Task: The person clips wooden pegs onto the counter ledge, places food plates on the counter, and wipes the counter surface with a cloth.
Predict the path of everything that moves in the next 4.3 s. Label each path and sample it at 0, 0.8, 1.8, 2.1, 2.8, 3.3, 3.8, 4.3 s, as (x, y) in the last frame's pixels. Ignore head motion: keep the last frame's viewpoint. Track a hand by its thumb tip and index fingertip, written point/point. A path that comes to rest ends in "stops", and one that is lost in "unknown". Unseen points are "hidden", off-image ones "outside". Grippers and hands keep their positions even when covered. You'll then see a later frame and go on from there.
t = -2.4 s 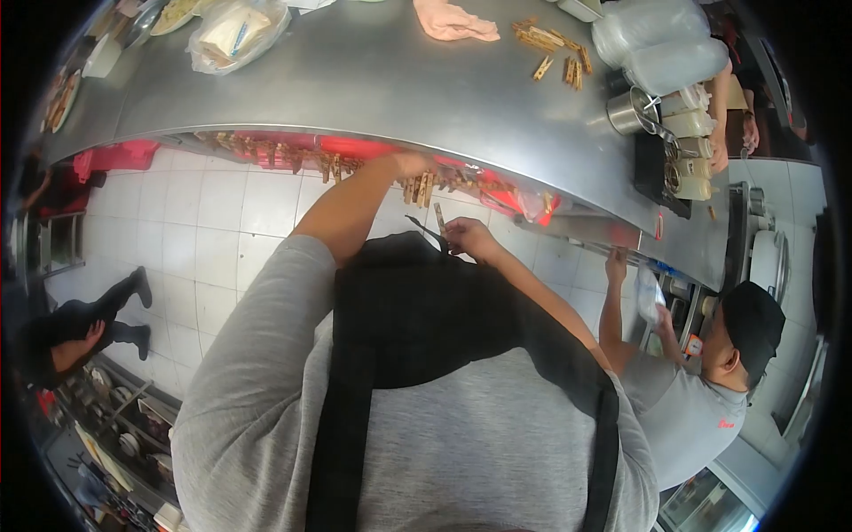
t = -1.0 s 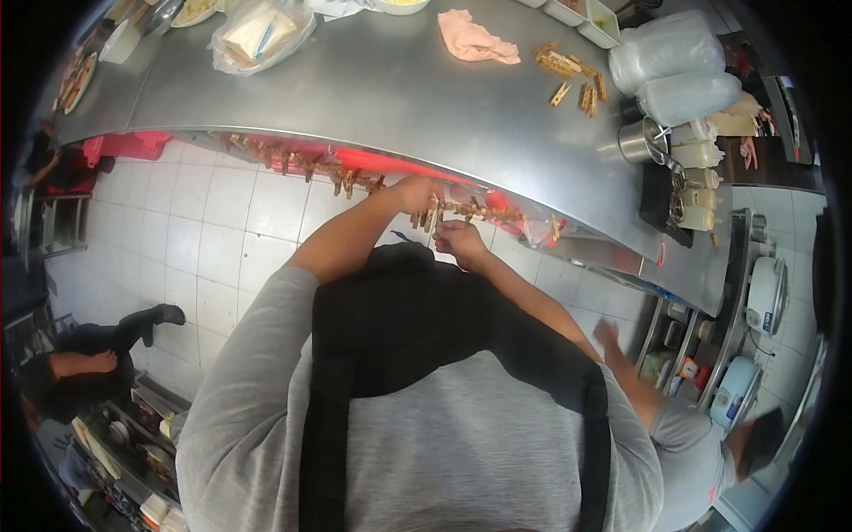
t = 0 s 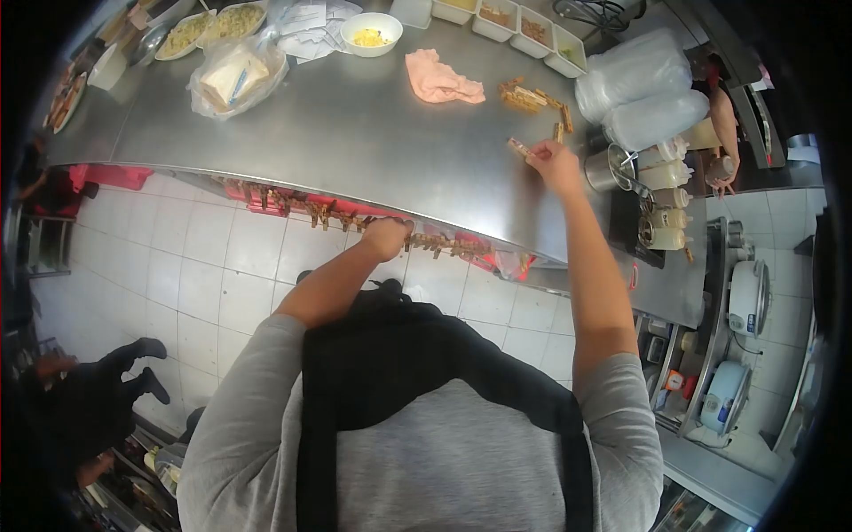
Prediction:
wooden peg: (520, 149) (361, 237) (180, 193) (182, 187) hidden hidden hidden hidden
wooden peg: hidden hidden hidden hidden hidden hidden (498, 134) (477, 173)
string of wooden pegs: (373, 226) (296, 216) (224, 185) (241, 180) (295, 195) (344, 212) (344, 212) (360, 210)
left hand: (400, 240)/(404, 233) (230, 210)/(233, 210) (167, 170)/(166, 173) (171, 169)/(170, 171) (180, 167)/(182, 166) (208, 237)/(212, 236) (319, 242)/(316, 227) (374, 231)/(378, 221)
right hand: (531, 158)/(535, 155) (360, 259)/(360, 248) (166, 205)/(170, 206) (167, 201)/(169, 202) (213, 272)/(215, 265) (494, 111)/(500, 96) (512, 141)/(514, 137) (485, 192)/(493, 184)

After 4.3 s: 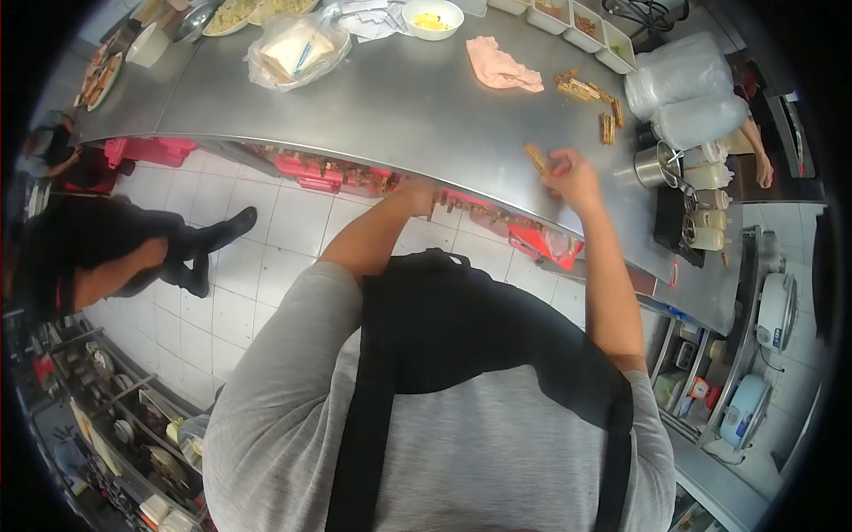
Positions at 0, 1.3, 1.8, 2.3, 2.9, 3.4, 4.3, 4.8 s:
wooden peg: (538, 158) (438, 231) hidden hidden hidden hidden hidden hidden
wooden peg: (604, 128) (604, 128) (589, 131) (572, 136) (486, 146) (478, 122) (446, 177) (425, 226)
string of wooden pegs: (413, 190) (409, 210) (410, 200) (406, 185) (399, 195) (399, 193) (398, 202) (406, 214)
left hand: (432, 209)/(435, 200) (436, 222)/(441, 218) (434, 215)/(447, 204) (398, 194)/(404, 186) (394, 203)/(406, 192) (410, 210)/(418, 195) (413, 216)/(420, 211) (416, 215)/(424, 211)
right hand: (545, 178)/(552, 170) (432, 241)/(434, 241) (590, 126)/(601, 114) (570, 141)/(570, 122) (507, 160)/(511, 150) (481, 138)/(493, 123) (467, 191)/(473, 185) (423, 239)/(427, 238)

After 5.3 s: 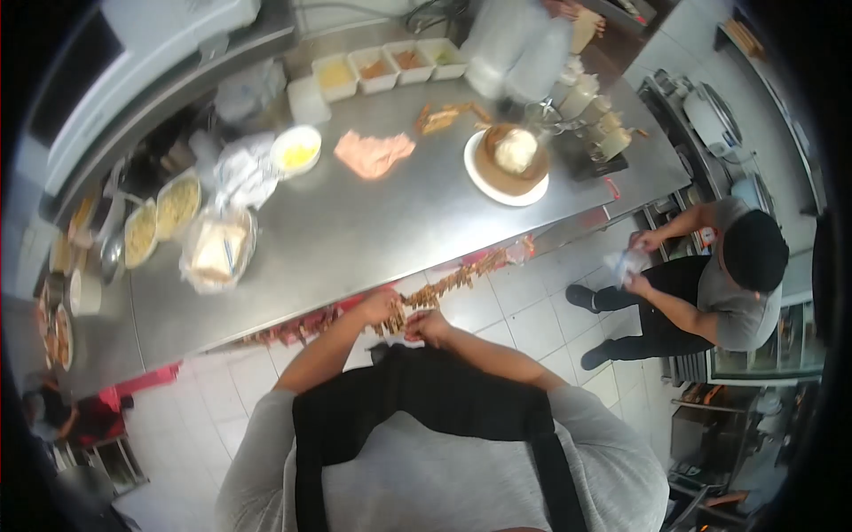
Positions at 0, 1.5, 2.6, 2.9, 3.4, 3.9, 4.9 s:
white plate with bamboo steamer of buns: (507, 164) (509, 166) (453, 198) (428, 214) (429, 211) (426, 213) (603, 163)
wooden peg: hidden hidden (664, 155) (526, 179) (490, 167) (489, 162) (663, 148)
left hand: (397, 313)/(399, 305) (503, 205)/(486, 194) (430, 228)/(428, 232) (403, 249)/(402, 254) (408, 249)/(404, 251) (396, 243)/(379, 229) (584, 174)/(572, 146)
right hand: (404, 328)/(406, 322) (638, 130)/(643, 120) (675, 156)/(675, 150) (533, 175)/(525, 167) (497, 172)/(497, 162) (498, 149)/(497, 147) (656, 186)/(655, 177)

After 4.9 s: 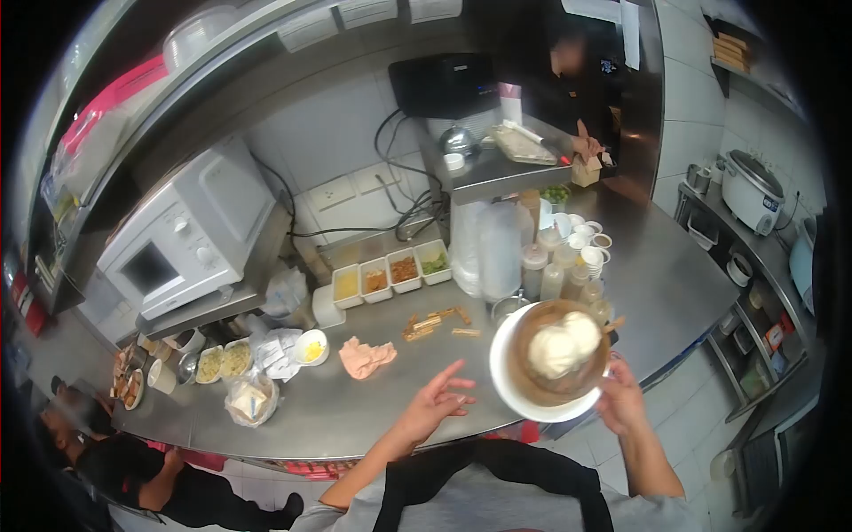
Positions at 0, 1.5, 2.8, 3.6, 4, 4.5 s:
white plate with bamboo steamer of buns: (551, 359) (627, 222) stops
white paper order slip: hidden hidden (364, 388) (256, 328) (275, 349) (275, 349)
left hand: (463, 397)/(465, 367) (462, 402)/(440, 389) (363, 406)/(342, 389) (274, 340)/(261, 334) (401, 326)/(397, 321) (387, 397)/(386, 388)
right hand: (598, 379)/(602, 366) (656, 173)/(649, 164) (375, 384)/(367, 379) (397, 412)/(387, 405) (398, 412)/(388, 406) (398, 405)/(395, 400)

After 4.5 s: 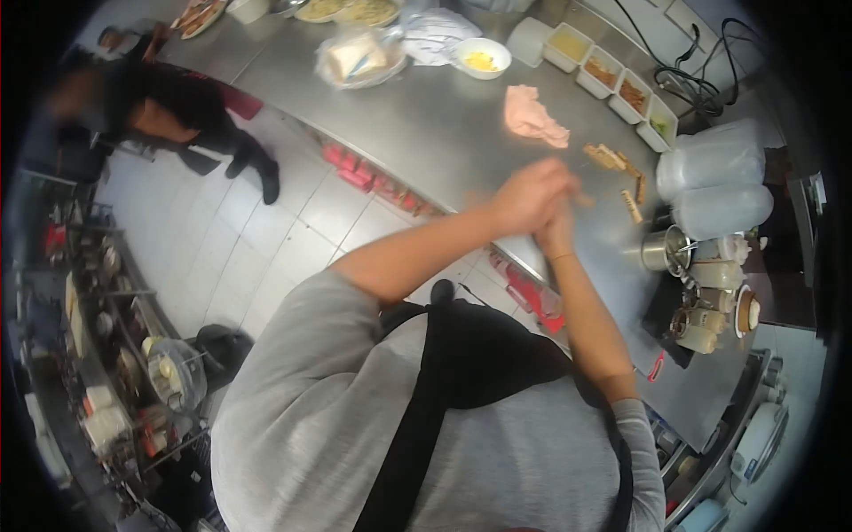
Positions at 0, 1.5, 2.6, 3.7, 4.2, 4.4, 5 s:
wooden peg: (582, 198) (339, 209) (312, 181) hidden hidden hidden hidden
wooden peg: hidden hidden hidden (599, 154) (592, 215) (570, 237) (469, 278)
string of wooden pegs: hidden (370, 179) (366, 191) (391, 189) (424, 208) (437, 220) (442, 223)
left hand: (565, 195)/(576, 188) (323, 158)/(334, 151) (312, 167)/(317, 166) (332, 161)/(345, 154) (435, 240)/(450, 225) (461, 252)/(467, 242) (469, 255)/(468, 256)
right hand: (536, 199)/(536, 191) (335, 227)/(342, 227) (305, 189)/(307, 192) (602, 172)/(608, 155) (588, 225)/(595, 226) (562, 251)/(573, 250) (462, 289)/(465, 292)

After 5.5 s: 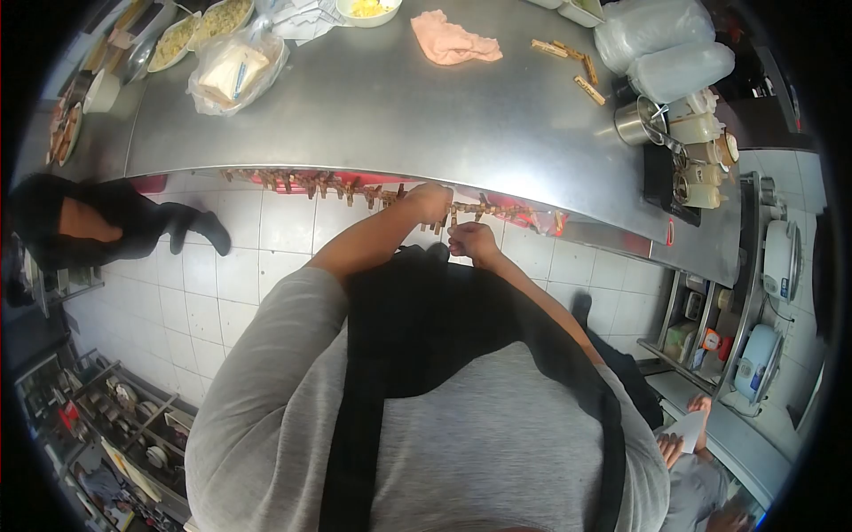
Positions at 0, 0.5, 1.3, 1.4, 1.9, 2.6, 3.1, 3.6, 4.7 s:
wooden peg: (588, 89) (588, 89) (573, 97) (557, 114) (448, 244) (420, 217) hidden hidden hidden
wooden peg: hidden hidden hidden hidden hidden hidden hidden (537, 58) (296, 239)
string of wooden pegs: (406, 198) (400, 188) (390, 189) (388, 189) (392, 191) (385, 194) (425, 188) (376, 183) (334, 193)
left hand: (443, 207)/(443, 205) (441, 206)/(439, 195) (406, 207)/(403, 194) (409, 205)/(409, 194) (422, 206)/(420, 197) (415, 206)/(418, 199) (414, 187)/(416, 181) (345, 195)/(348, 180) (265, 203)/(272, 180)
right hand: (449, 229)/(450, 234) (453, 237)/(456, 222) (575, 112)/(578, 109) (559, 132)/(557, 126) (450, 253)/(450, 251) (417, 221)/(418, 225) (462, 161)/(451, 153) (546, 58)/(545, 50) (300, 259)/(305, 250)

